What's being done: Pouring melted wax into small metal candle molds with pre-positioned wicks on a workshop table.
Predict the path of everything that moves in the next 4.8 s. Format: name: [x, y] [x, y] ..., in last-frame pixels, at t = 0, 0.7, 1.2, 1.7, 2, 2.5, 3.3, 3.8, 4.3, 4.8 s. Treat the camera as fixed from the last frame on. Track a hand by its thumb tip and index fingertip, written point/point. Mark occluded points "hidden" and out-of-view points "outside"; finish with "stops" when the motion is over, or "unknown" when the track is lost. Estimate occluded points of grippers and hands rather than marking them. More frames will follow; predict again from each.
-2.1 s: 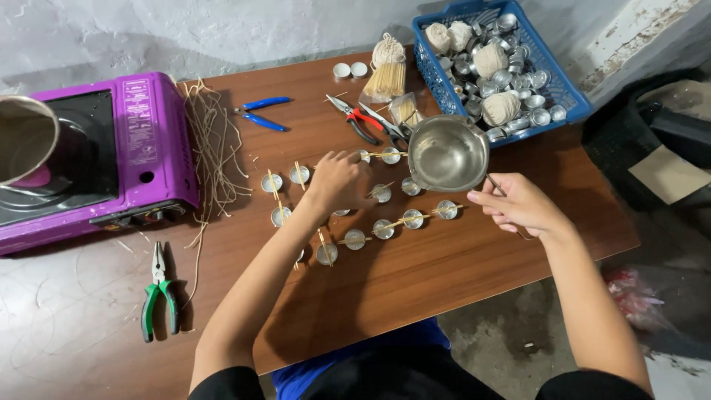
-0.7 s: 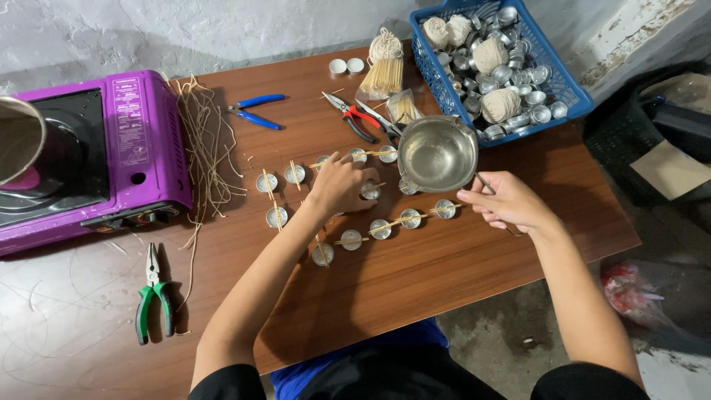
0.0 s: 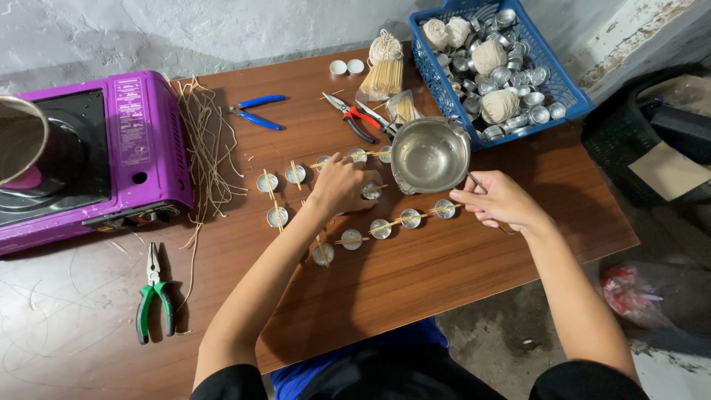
steel wax melting pot with wire handle: [430, 156] [416, 153] [409, 154] [403, 155] [402, 156] [402, 156] [401, 150] [389, 127] [410, 116] [444, 106]
left hand: [372, 201]/[372, 178] [360, 189]/[355, 157] [264, 208]/[259, 204] [251, 210]/[250, 207] [241, 209]/[236, 203] [240, 209]/[236, 201] [242, 208]/[237, 200] stops
right hand: [454, 196]/[464, 202] [438, 193]/[450, 197] [429, 193]/[441, 195] [425, 193]/[437, 195] [425, 194]/[437, 195] [424, 194]/[437, 195] [422, 186]/[434, 189] [406, 167]/[419, 169] [427, 151]/[438, 160] [464, 144]/[478, 149]

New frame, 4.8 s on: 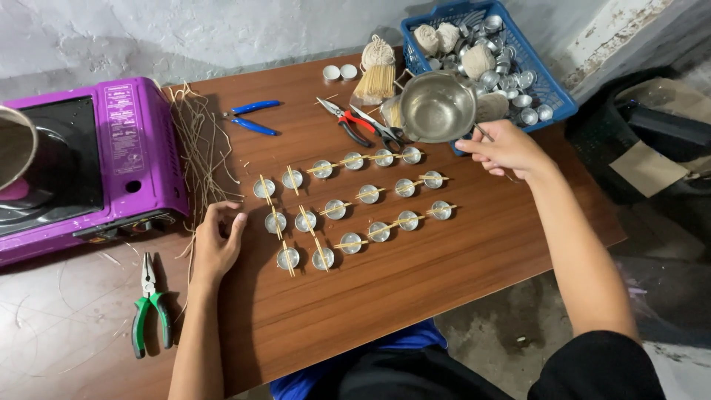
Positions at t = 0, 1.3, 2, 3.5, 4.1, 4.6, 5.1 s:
steel wax melting pot with wire handle: [438, 108] [396, 97] [399, 98] [419, 94] stops
left hand: [242, 215]/[235, 206] [256, 145]/[256, 140] [216, 131]/[209, 127] [203, 159]/[200, 155] [198, 160]/[195, 156] [195, 162]/[193, 158] [192, 163]/[189, 160]
right hand: [459, 145]/[473, 149] [437, 116]/[442, 115] [439, 118]/[446, 117] [459, 110]/[471, 102] stops

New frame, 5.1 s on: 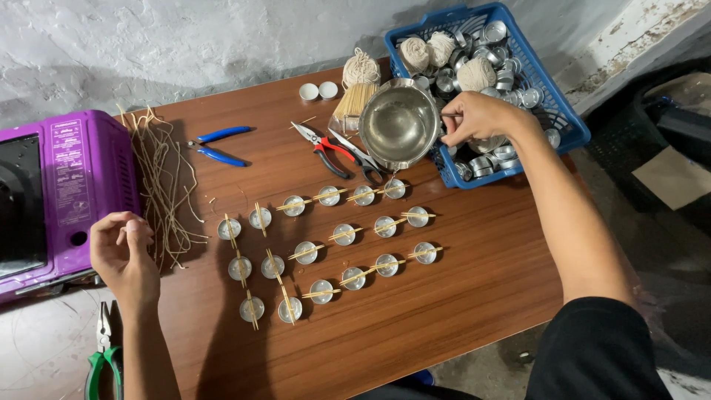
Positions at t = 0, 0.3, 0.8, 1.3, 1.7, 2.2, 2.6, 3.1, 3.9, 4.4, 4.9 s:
steel wax melting pot with wire handle: [400, 123] [401, 127] [408, 157] [406, 167] [404, 170] [404, 168] [405, 168] [425, 192] [407, 218] stops
left hand: [130, 220]/[126, 218] [132, 224]/[130, 221] [139, 248]/[136, 243] [173, 253]/[170, 246] stops
right hand: [446, 144]/[460, 135] [446, 147]/[460, 143] [448, 184]/[466, 183] [449, 195]/[461, 194] [450, 198]/[463, 197] [451, 196]/[462, 196] [450, 196]/[462, 196] [460, 229]/[476, 230] [445, 253]/[456, 251] stops

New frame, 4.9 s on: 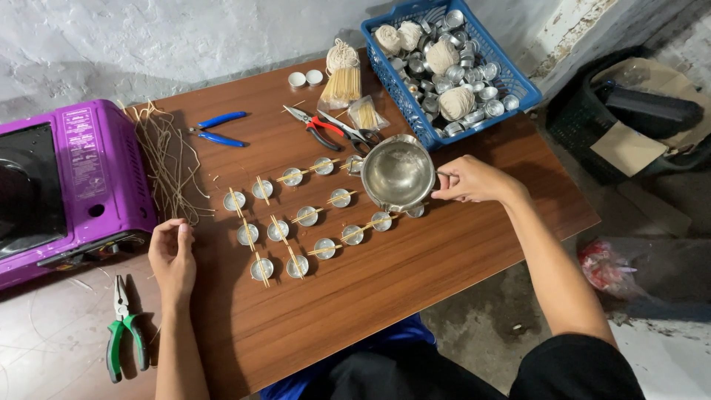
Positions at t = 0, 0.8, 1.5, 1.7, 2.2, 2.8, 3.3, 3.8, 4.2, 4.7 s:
steel wax melting pot with wire handle: [398, 173] [432, 178] [473, 187] [476, 187] [471, 188] [463, 185] [462, 184] [458, 185] [463, 185] [460, 137]
left hand: [184, 225]/[183, 220] [183, 224]/[182, 220] [242, 218]/[239, 212] [277, 204]/[273, 196] [299, 190]/[295, 183] [267, 174]/[264, 169] [261, 172]/[259, 167] [254, 171]/[251, 165] [251, 171]/[247, 165] [253, 178]/[250, 168]
right hand: [436, 196]/[445, 196] [463, 212]/[472, 216] [481, 228]/[489, 238] [479, 227]/[487, 238] [471, 229]/[481, 241] [465, 228]/[477, 240] [466, 227]/[478, 239] [462, 226]/[474, 238] [468, 227]/[478, 240] [488, 177]/[506, 183]

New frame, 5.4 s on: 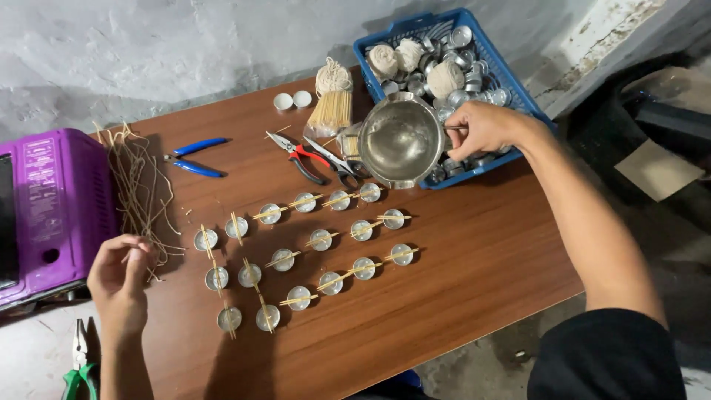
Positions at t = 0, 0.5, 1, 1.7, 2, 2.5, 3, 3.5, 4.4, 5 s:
left hand: [137, 248]/[139, 245] [144, 240]/[146, 237] [147, 242]/[150, 239] [139, 250]/[141, 247] [138, 250]/[141, 247] [133, 251]/[137, 249] [132, 251]/[136, 248] [131, 252]/[134, 250] [130, 253]/[133, 252] [121, 261]/[126, 257]

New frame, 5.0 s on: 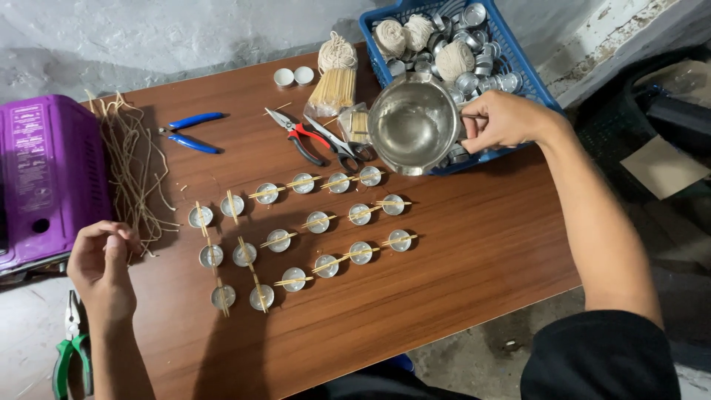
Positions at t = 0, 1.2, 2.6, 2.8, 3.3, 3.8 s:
steel wax melting pot with wire handle: [414, 123] [42, 160] outside outside outside outside
left hand: [113, 234]/[118, 230] [69, 240]/[77, 238] outside outside outside outside
right hand: [468, 148]/[479, 145] [143, 191]/[153, 191] outside outside outside outside

